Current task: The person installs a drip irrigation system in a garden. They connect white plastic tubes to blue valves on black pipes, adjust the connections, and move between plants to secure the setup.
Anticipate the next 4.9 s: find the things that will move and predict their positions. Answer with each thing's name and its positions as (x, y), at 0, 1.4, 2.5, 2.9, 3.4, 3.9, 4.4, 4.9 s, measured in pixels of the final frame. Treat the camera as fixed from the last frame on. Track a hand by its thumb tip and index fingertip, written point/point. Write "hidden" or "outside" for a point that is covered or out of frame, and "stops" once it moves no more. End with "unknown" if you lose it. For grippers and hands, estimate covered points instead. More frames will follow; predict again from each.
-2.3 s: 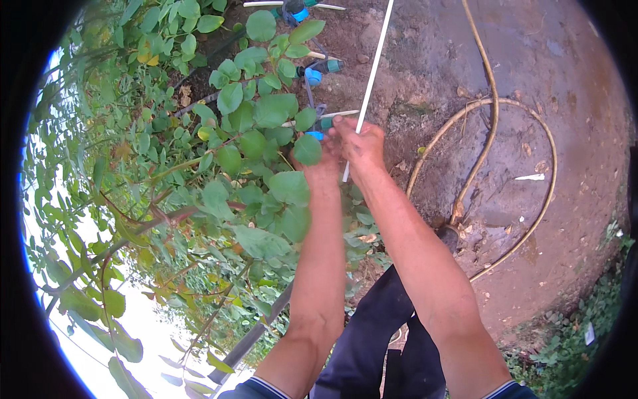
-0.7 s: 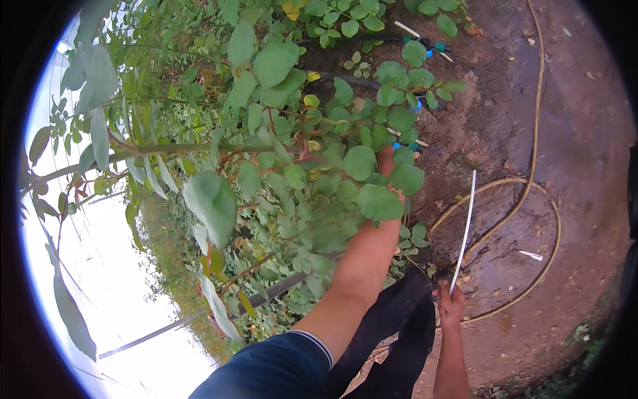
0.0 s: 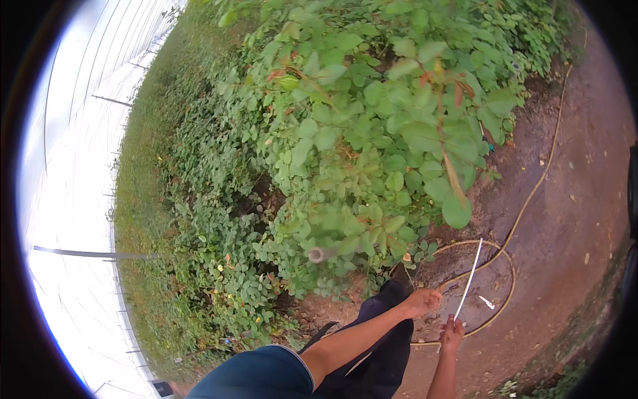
thin white plastic tube: (469, 282) (269, 167) (276, 137) (283, 130) (283, 118) (321, 82) (308, 81) (310, 83)
left hand: (436, 295)/(439, 296) (227, 203)/(228, 204) (286, 56)/(290, 55) (293, 68)/(298, 69) (296, 60)/(299, 60) (292, 60)/(295, 60) (291, 58)/(292, 56) (290, 59)/(290, 58)
right hand: (450, 318)/(448, 319) (257, 203)/(261, 206) (232, 154)/(237, 160) (234, 138)/(238, 145) (239, 124)/(242, 129) (265, 101)/(273, 103) (292, 87)/(296, 91) (294, 90)/(295, 95)

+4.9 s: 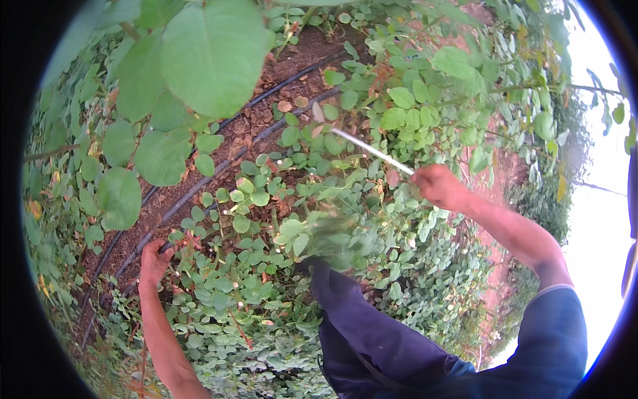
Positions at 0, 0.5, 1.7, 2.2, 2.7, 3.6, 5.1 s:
thin white plastic tube: (374, 152) (354, 113) (419, 144) (402, 199) (380, 212) (376, 220) (398, 246)
right hand: (413, 170)/(409, 175) (409, 173)/(404, 174) (414, 192)/(413, 189) (409, 244)/(403, 249) (404, 262)/(398, 266) (400, 273)/(394, 275) (418, 292)/(410, 291)

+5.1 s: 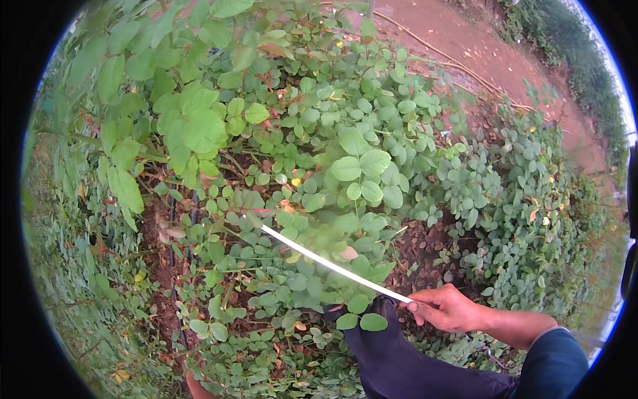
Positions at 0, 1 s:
thin white plastic tube: (336, 268) (473, 157)
right hand: (412, 308)/(405, 308) (539, 173)/(536, 183)

